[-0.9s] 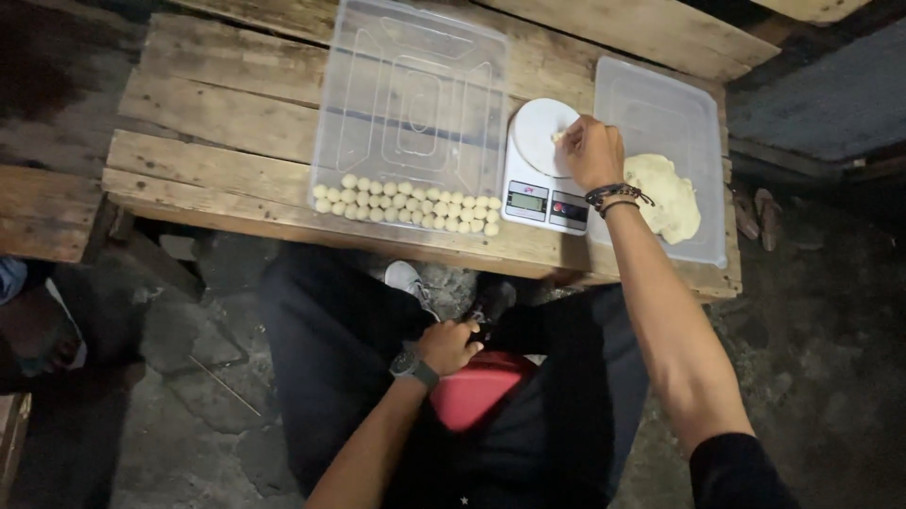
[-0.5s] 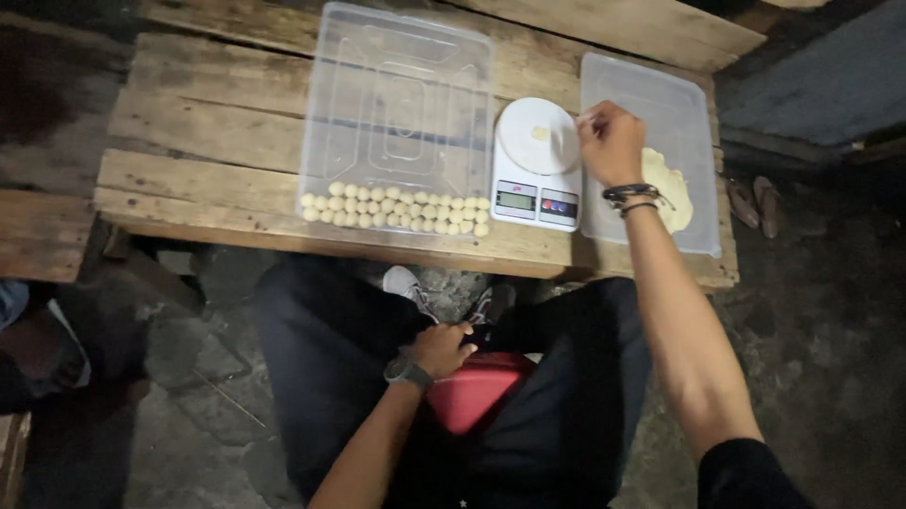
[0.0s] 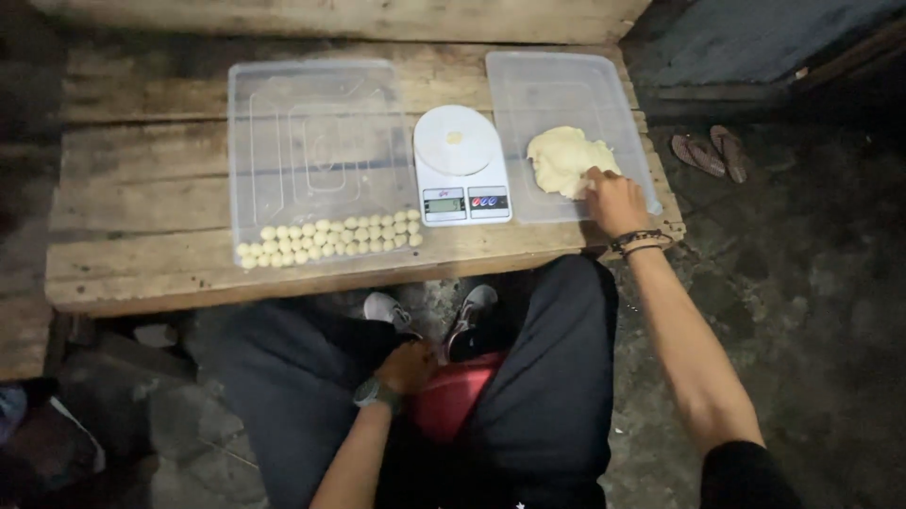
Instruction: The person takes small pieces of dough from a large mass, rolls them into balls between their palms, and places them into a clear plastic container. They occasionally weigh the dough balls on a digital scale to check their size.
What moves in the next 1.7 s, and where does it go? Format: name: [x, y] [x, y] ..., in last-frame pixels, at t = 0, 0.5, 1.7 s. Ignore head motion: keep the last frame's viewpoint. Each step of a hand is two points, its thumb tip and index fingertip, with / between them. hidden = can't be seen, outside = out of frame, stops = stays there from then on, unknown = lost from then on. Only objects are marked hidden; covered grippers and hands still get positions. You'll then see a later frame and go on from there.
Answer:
left hand: [442, 358]/[433, 366] [441, 360]/[434, 363] [444, 352]/[444, 337]
right hand: [588, 193]/[588, 176] [586, 188]/[587, 179] [465, 136]/[462, 134]

